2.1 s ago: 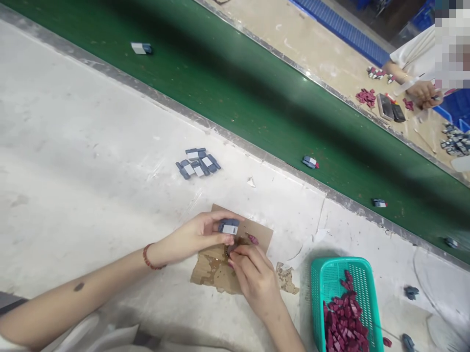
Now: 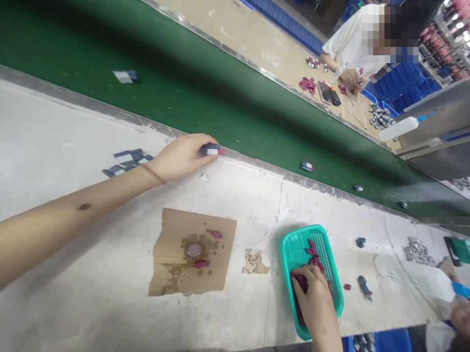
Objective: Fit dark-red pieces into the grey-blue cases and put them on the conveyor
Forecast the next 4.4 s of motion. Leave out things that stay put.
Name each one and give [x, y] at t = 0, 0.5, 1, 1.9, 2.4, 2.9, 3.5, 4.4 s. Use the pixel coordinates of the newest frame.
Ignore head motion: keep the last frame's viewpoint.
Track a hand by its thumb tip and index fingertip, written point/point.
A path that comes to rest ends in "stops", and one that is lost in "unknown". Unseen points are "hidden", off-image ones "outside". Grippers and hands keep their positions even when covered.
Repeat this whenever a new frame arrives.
grey-blue case: [211, 150] [309, 175] stops
grey-blue case: [126, 76] [151, 102] [171, 123] [148, 222] [158, 231] [164, 238] [166, 242] [161, 215]
dark-red piece: [221, 151] [230, 133] stops
dark-red piece: hidden hidden [206, 244] [199, 239] [195, 236] [183, 237] [181, 240] [176, 214]
left hand: [217, 154]/[218, 147] [170, 99]/[165, 79] [190, 120]/[188, 120] [173, 229]/[176, 224] [177, 237]/[187, 227] [181, 241]/[191, 236] [182, 244]/[191, 242] [169, 221]/[175, 211]
right hand: [295, 275]/[289, 276] [300, 261]/[296, 257] [212, 233]/[214, 249] [186, 240]/[186, 260] [208, 224]/[213, 242] [196, 230]/[199, 244] [195, 232]/[194, 247] [294, 264]/[292, 261]

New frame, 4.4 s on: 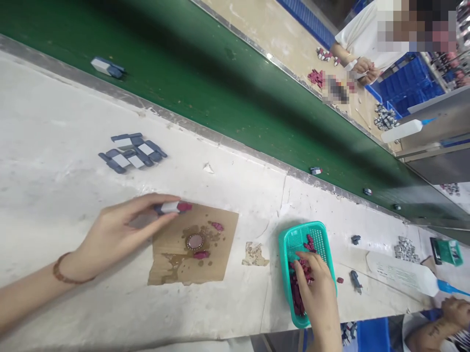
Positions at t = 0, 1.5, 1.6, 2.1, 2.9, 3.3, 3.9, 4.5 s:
grey-blue case: [169, 207] [320, 163] stops
grey-blue case: [108, 67] [163, 118] [161, 143] [155, 193] [180, 228] [182, 234] [198, 252] [219, 125]
dark-red piece: [184, 206] [249, 122] [249, 122] [249, 122] [249, 122] [249, 122] [249, 122] hidden
dark-red piece: hidden hidden hidden hidden [197, 232] [192, 232] [211, 254] [227, 125]
left hand: [174, 212]/[179, 202] [168, 108]/[186, 123] [175, 137]/[187, 152] [176, 198]/[179, 189] [196, 236]/[207, 228] [198, 237]/[208, 234] [207, 253]/[197, 267] [226, 132]/[229, 128]
right hand: [296, 260]/[293, 257] [195, 233]/[200, 252] [189, 234]/[196, 255] [189, 234]/[193, 253] [211, 224]/[209, 235] [203, 227]/[200, 241] [216, 254]/[205, 267] [311, 250]/[306, 247]

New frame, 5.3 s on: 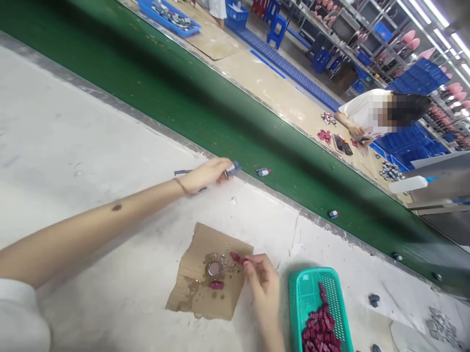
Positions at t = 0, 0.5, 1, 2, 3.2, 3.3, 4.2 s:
grey-blue case: [232, 170] [216, 228] [211, 233] [216, 250] [247, 156] [249, 156] [306, 192]
dark-red piece: [237, 258] [215, 271] [212, 272] [219, 267] [255, 155] [256, 156] [311, 192]
left hand: [232, 163]/[231, 176] [218, 233]/[220, 229] [214, 251]/[221, 233] [218, 253]/[216, 264] [242, 161]/[246, 155] [241, 163]/[245, 158] [203, 211]/[213, 197]
right hand: [247, 261]/[242, 262] [219, 270]/[211, 275] [217, 268]/[208, 275] [224, 263]/[220, 265] unknown

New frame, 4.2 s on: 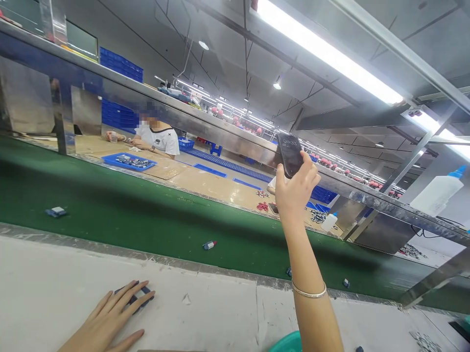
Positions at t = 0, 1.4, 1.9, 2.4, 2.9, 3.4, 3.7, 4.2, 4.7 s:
grey-blue case: [57, 211] hidden hidden hidden [163, 311] [156, 334] [157, 342] outside outside
right hand: [283, 166]/[298, 153] [285, 348]/outside outside [263, 343]/[266, 348] outside outside outside [181, 345]/outside outside

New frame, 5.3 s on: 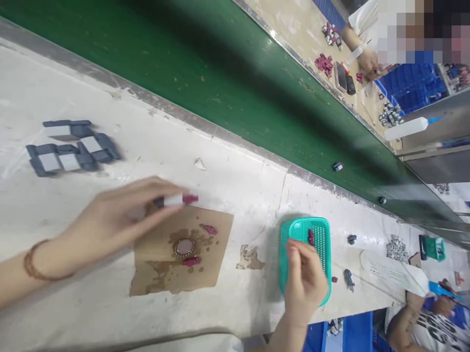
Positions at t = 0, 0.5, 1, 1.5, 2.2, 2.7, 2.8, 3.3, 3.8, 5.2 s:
grey-blue case: [170, 200] [209, 104] [340, 176] stops
grey-blue case: [97, 147] [97, 147] [97, 147] [116, 161] [159, 218] [151, 210] [152, 213] [147, 221] [158, 232] [161, 246]
dark-red piece: [190, 198] [218, 100] [250, 120] [250, 120] [250, 120] [250, 120] [250, 120] [250, 120] [250, 120] hidden
dark-red piece: hidden [299, 253] [268, 253] [216, 237] [206, 236] [181, 247] [175, 245] [169, 243] [195, 235] [177, 245]
left hand: [179, 209]/[194, 197] [212, 97]/[205, 95] [100, 158]/[113, 135] [120, 164]/[127, 158] [164, 214]/[177, 212] [161, 217]/[172, 196] [163, 223]/[174, 200] [161, 221]/[171, 224] [166, 233]/[184, 226] [170, 251]/[182, 247]
right hand: [287, 248]/[280, 244] [296, 250]/[296, 248] [269, 250]/[273, 251] [219, 230]/[212, 232] [210, 236]/[202, 226] [194, 243]/[194, 252] [191, 244]/[187, 256] [184, 243]/[180, 261] [206, 226]/[211, 238] [180, 249]/[182, 262]

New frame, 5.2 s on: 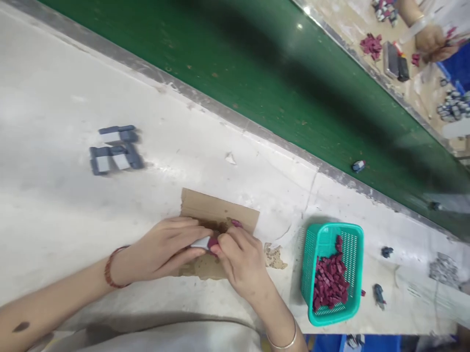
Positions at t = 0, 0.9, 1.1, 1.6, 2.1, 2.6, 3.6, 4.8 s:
grey-blue case: [201, 242] [260, 99] stops
grey-blue case: [125, 158] [125, 158] [125, 158] [129, 157] [177, 213] [201, 215] [211, 235] [208, 249]
dark-red piece: [213, 242] [266, 91] stops
dark-red piece: hidden hidden hidden [283, 237] [215, 239] [214, 238] [228, 238] [214, 247]
left hand: [205, 245]/[214, 242] [229, 92]/[220, 88] [179, 118]/[180, 114] [131, 163]/[145, 151] [172, 194]/[188, 218] [201, 219]/[217, 209] [206, 238]/[219, 225] [207, 251]/[221, 238]
right hand: [215, 245]/[213, 256] [321, 265]/[313, 260] [326, 265]/[317, 260] [287, 241]/[282, 232] [221, 240]/[214, 247] [217, 238]/[212, 254] [236, 227]/[241, 242] [222, 239]/[217, 259]

